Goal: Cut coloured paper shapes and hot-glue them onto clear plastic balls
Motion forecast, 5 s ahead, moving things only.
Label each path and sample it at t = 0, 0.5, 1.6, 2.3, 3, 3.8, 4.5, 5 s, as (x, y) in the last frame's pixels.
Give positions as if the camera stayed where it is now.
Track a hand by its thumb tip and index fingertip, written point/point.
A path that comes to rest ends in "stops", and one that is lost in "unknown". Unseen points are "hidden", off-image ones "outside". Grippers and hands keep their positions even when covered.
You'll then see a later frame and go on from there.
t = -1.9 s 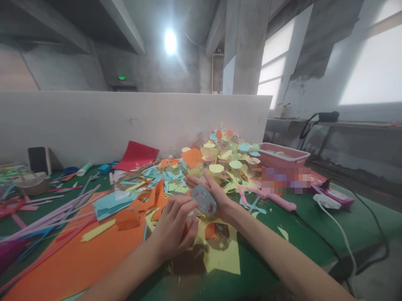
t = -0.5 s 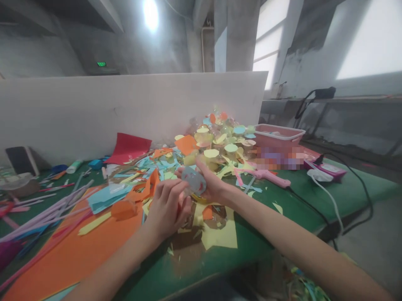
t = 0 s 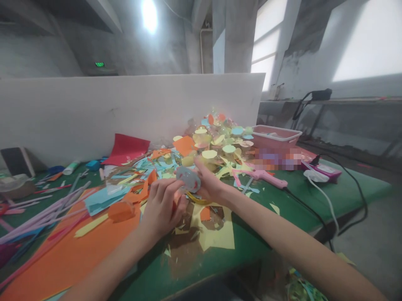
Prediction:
clear plastic ball with blue and orange paper discs: (185, 185) (184, 185) (189, 190) (191, 192) (192, 194) (191, 194) (190, 196) (176, 181)
left hand: (179, 194)/(185, 184) (178, 195)/(185, 184) (178, 202)/(189, 194) (179, 206)/(192, 197) (179, 208)/(193, 198) (178, 209)/(192, 200) (178, 208)/(192, 205) (173, 192)/(176, 184)
right hand: (193, 157)/(172, 169) (193, 156)/(176, 165) (184, 160)/(164, 173) (186, 156)/(165, 176) (185, 165)/(164, 175) (185, 162)/(164, 177) (182, 162)/(161, 178) (184, 160)/(176, 166)

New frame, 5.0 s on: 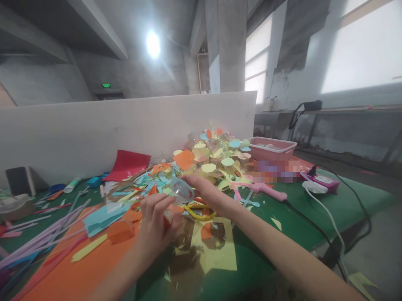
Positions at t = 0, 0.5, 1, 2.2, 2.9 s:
clear plastic ball with blue and orange paper discs: (178, 197) (183, 201) (186, 195) (172, 195) (172, 187)
scissors with yellow and red handles: (199, 212) (199, 212) (199, 212) (194, 210) (192, 193)
left hand: (174, 209)/(177, 201) (175, 206)/(177, 196) (180, 194)/(179, 196) (172, 191)/(171, 188) (171, 188)/(165, 187)
right hand: (185, 177)/(178, 182) (185, 189)/(180, 188) (189, 181)/(185, 179) (197, 208)/(200, 203) (191, 196)/(197, 191)

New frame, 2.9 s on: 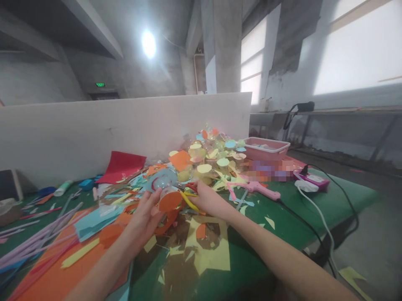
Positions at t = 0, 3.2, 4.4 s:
clear plastic ball with blue and orange paper discs: (166, 189) hidden (147, 192)
right hand: (187, 197)/(192, 192) (174, 205)/(192, 206) (176, 204)/(194, 206)

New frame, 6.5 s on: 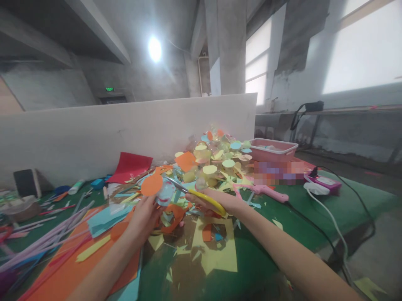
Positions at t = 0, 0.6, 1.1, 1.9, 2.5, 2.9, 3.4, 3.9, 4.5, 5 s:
clear plastic ball with blue and orange paper discs: (158, 190) (164, 182) (165, 182) (161, 183) (161, 183) (160, 186) (157, 186) (154, 186) (158, 188) (159, 187)
right hand: (185, 201)/(202, 206) (186, 195)/(203, 205) (187, 196)/(201, 204) (187, 195)/(204, 202) (186, 196)/(205, 204) (186, 196)/(206, 204) (187, 196)/(204, 205) (186, 200)/(204, 204) (186, 199)/(205, 209) (186, 197)/(208, 213)

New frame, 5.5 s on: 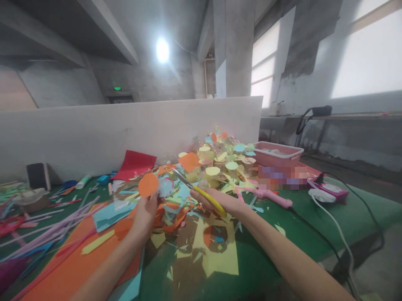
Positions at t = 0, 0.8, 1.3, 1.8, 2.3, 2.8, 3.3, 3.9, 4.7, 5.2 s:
clear plastic ball with blue and orange paper discs: (156, 186) (162, 188) (162, 186) (166, 190) (162, 190) (160, 190) (161, 189) (160, 191) (164, 189) (165, 181)
left hand: (162, 189)/(162, 198) (163, 189)/(162, 195) (161, 188)/(162, 192) (166, 190)/(166, 194) (164, 192)/(163, 199) (165, 189)/(162, 197) (164, 188)/(163, 197) (164, 189)/(160, 196) (166, 194)/(167, 186) (172, 187)/(165, 184)
right hand: (188, 197)/(204, 204) (190, 202)/(206, 210) (190, 201)/(211, 209) (190, 203)/(211, 213) (191, 202)/(209, 208) (193, 201)/(211, 207) (192, 201)/(209, 211) (190, 205)/(210, 211) (192, 201)/(206, 213) unknown

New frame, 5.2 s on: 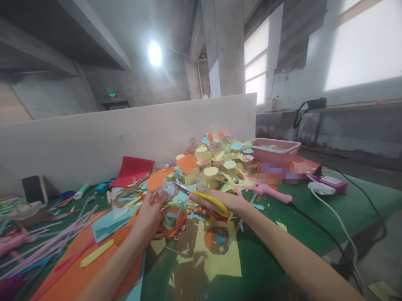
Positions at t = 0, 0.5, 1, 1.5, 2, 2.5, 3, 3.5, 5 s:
clear plastic ball with blue and orange paper discs: (162, 186) (161, 186) (164, 187) (162, 187) (159, 185) (162, 188) (160, 189) (161, 187) (169, 190)
left hand: (170, 191)/(162, 189) (166, 192)/(161, 193) (168, 193)/(162, 192) (168, 193)/(162, 191) (166, 191)/(161, 189) (167, 193)/(162, 191) (166, 193)/(164, 187) (165, 193)/(162, 184) (171, 198)/(169, 194)

